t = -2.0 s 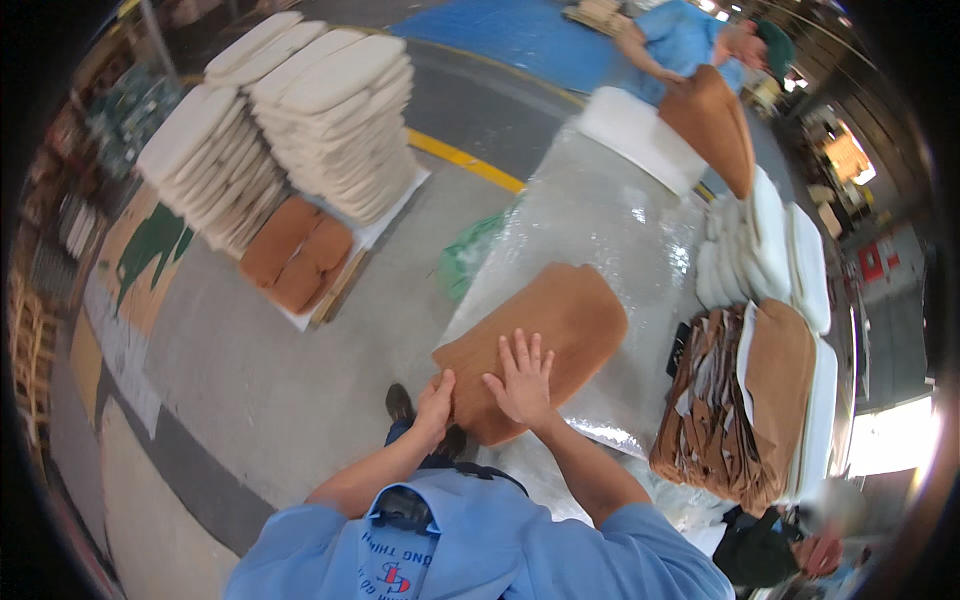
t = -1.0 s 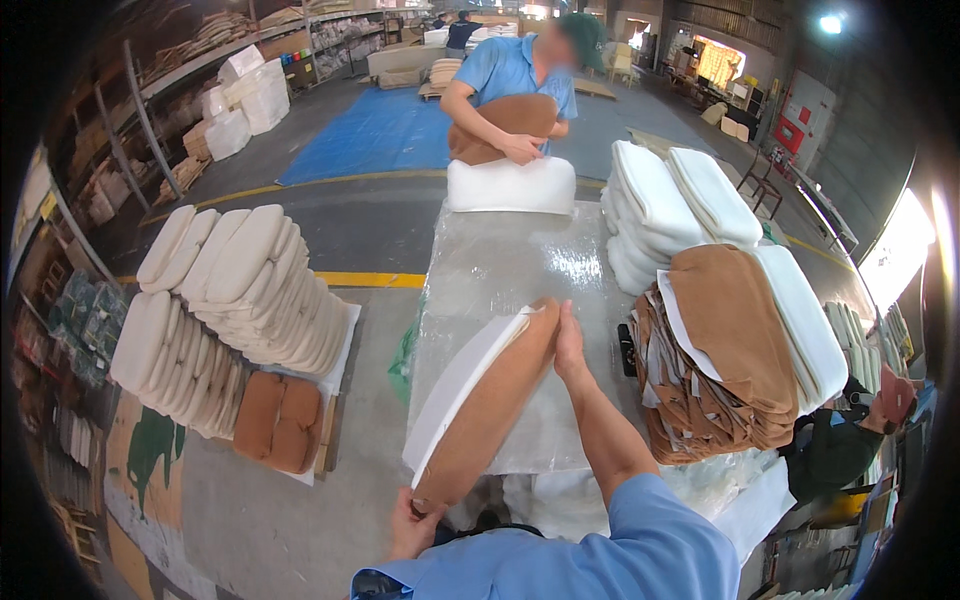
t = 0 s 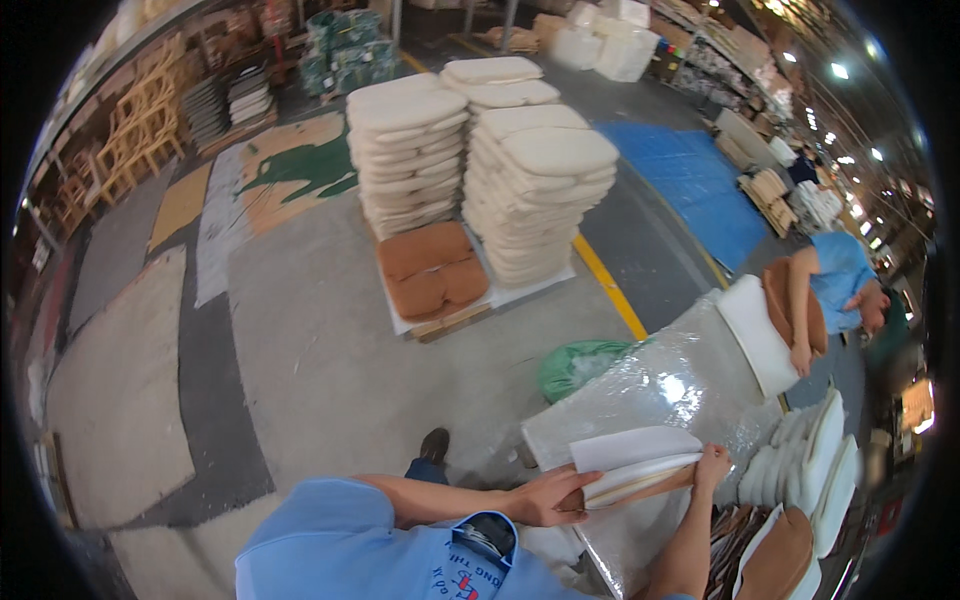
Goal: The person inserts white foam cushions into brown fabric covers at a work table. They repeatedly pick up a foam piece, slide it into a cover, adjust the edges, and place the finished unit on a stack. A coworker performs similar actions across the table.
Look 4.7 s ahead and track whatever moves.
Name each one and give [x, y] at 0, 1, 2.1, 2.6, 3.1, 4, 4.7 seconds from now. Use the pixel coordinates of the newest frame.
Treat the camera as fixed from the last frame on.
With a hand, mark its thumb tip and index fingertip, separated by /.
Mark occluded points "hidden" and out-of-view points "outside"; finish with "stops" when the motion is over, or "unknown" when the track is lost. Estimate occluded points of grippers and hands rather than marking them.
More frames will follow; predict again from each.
left hand: [582, 516]/[602, 469] [605, 521]/[619, 483] [592, 496]/[599, 445] [606, 502]/[608, 454] [587, 496]/[602, 456] [585, 462]/[616, 447] [648, 461]/[670, 448]

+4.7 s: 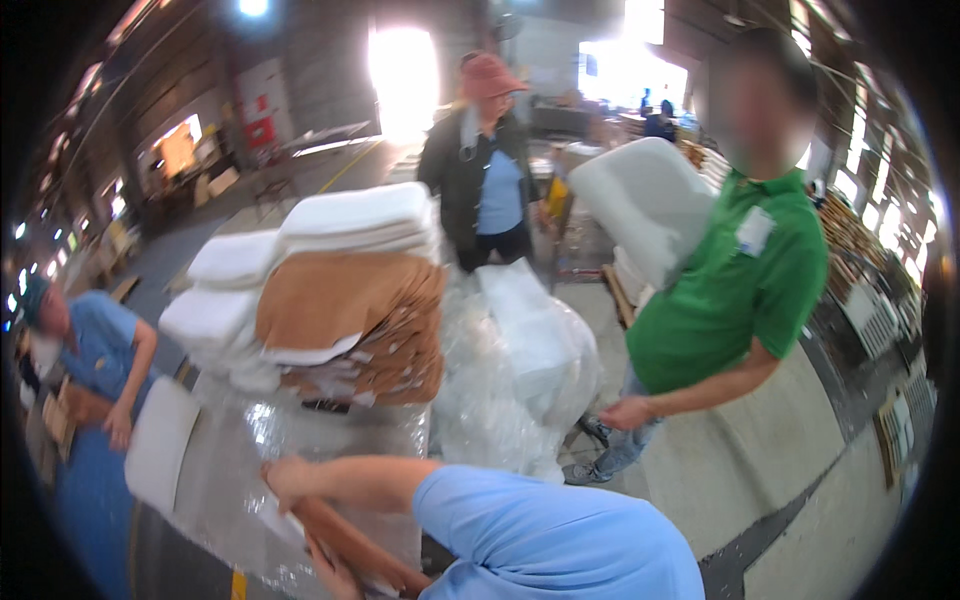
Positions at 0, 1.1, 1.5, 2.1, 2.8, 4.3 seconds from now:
brown fabric cover with white foam cushion inside: [348, 543] [342, 538] [337, 533] [342, 529] hidden [342, 510]
left hand: [332, 537]/[305, 522] [332, 544]/[313, 522] [326, 535]/[305, 509] [290, 466]/[263, 443] [292, 455]/[289, 445] [277, 435]/[283, 434]
right hand: [289, 510]/[276, 481] [294, 472]/[286, 458] [297, 468]/[296, 463] [297, 457]/[294, 448] [294, 464]/[303, 456] [285, 446]/[305, 447]

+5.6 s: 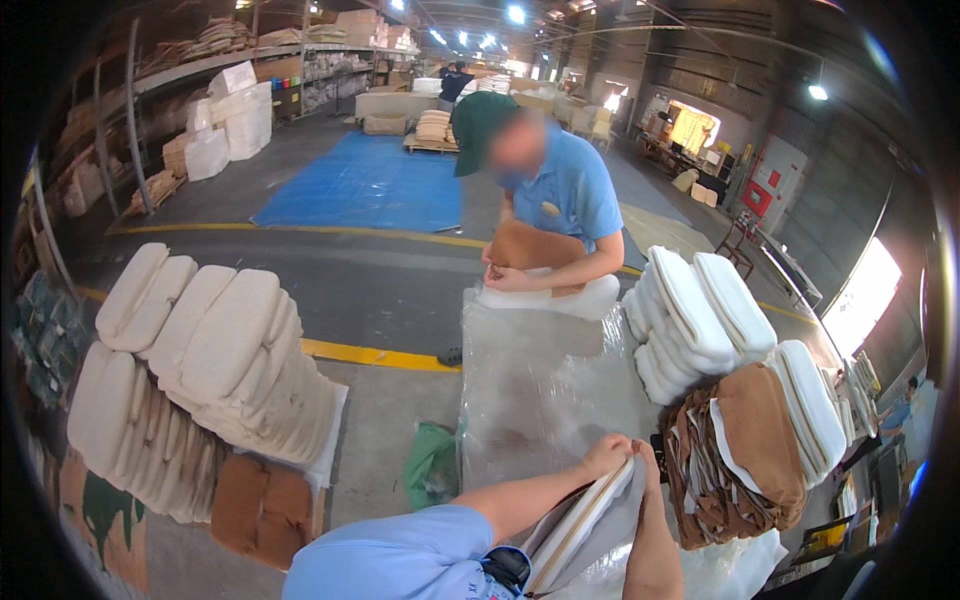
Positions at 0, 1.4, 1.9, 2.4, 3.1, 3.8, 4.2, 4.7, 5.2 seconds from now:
brown fabric cover with white foam cushion inside: [585, 522] [557, 486] [561, 491] [569, 488] hidden hidden hidden hidden hidden
left hand: [631, 447]/[630, 452] [335, 234]/[294, 199] [301, 197]/[292, 183] [309, 178]/[301, 176] [368, 243]/[368, 250] [321, 83]/[332, 83] [298, 86]/[307, 85] [288, 80]/[293, 82] [285, 77]/[288, 78]
right hand: [644, 440]/[635, 435] [659, 485]/[651, 492] [624, 528]/[638, 532] [587, 499]/[619, 508] [458, 254]/[470, 255] [410, 175]/[413, 179] [358, 158]/[360, 161] [340, 160]/[341, 164] [322, 133]/[322, 136]

